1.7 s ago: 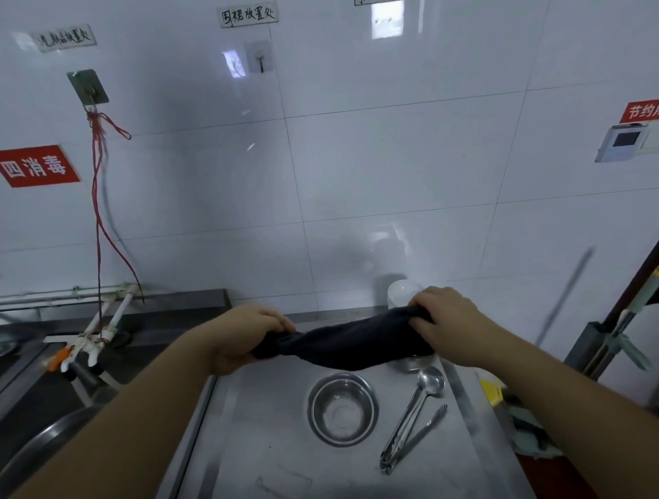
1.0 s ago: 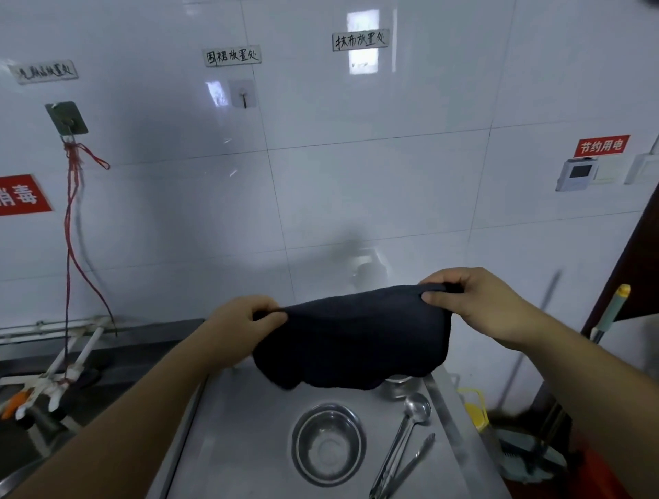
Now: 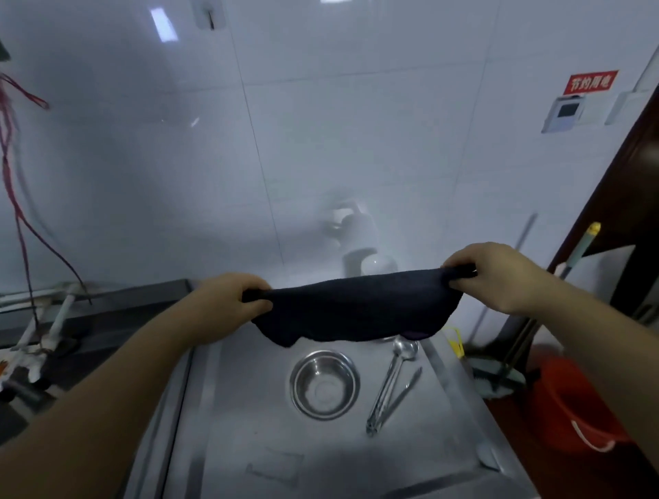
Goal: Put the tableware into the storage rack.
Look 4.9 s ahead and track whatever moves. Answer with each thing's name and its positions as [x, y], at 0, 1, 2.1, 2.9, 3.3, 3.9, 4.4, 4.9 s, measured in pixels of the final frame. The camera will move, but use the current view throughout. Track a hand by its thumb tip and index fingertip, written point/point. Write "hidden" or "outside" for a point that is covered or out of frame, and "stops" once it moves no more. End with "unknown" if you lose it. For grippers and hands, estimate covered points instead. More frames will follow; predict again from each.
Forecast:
dark cloth: [357, 307] outside outside outside stops
metal tongs: [395, 402] [395, 402] [395, 402] [395, 402] [399, 387] [395, 379] [355, 380] [339, 387]
left hand: [269, 301]/[271, 304] outside [358, 487]/[362, 483] [381, 430]/[373, 416] [398, 406]/[379, 388] [389, 398]/[377, 386] [358, 398]/[342, 389] [345, 402]/[330, 394]
right hand: [456, 282]/[442, 282] [541, 471]/[535, 469] [500, 475]/[488, 463] [444, 419]/[441, 411] [427, 407]/[428, 402] [430, 401]/[432, 404] [394, 380]/[402, 388] [392, 380]/[397, 386]

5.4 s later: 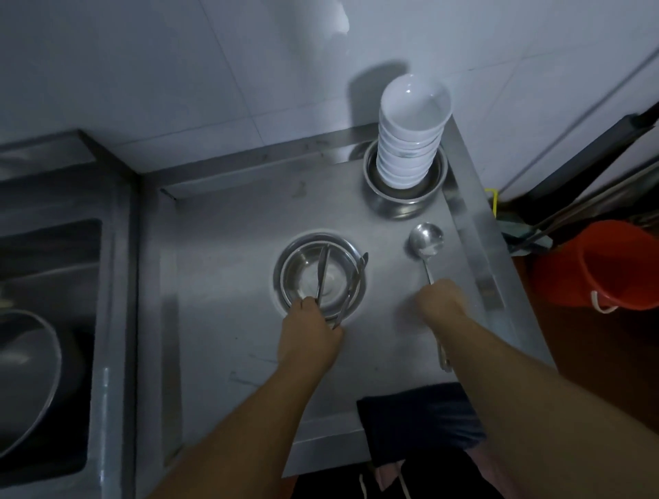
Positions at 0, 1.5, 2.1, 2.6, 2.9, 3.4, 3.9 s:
metal tongs: [333, 295] outside hidden hidden hidden hidden hidden
nested steel ladles: [431, 283] outside hidden hidden hidden hidden hidden
left hand: [336, 324]/[318, 308] outside unknown
right hand: [433, 293]/[430, 294] outside unknown

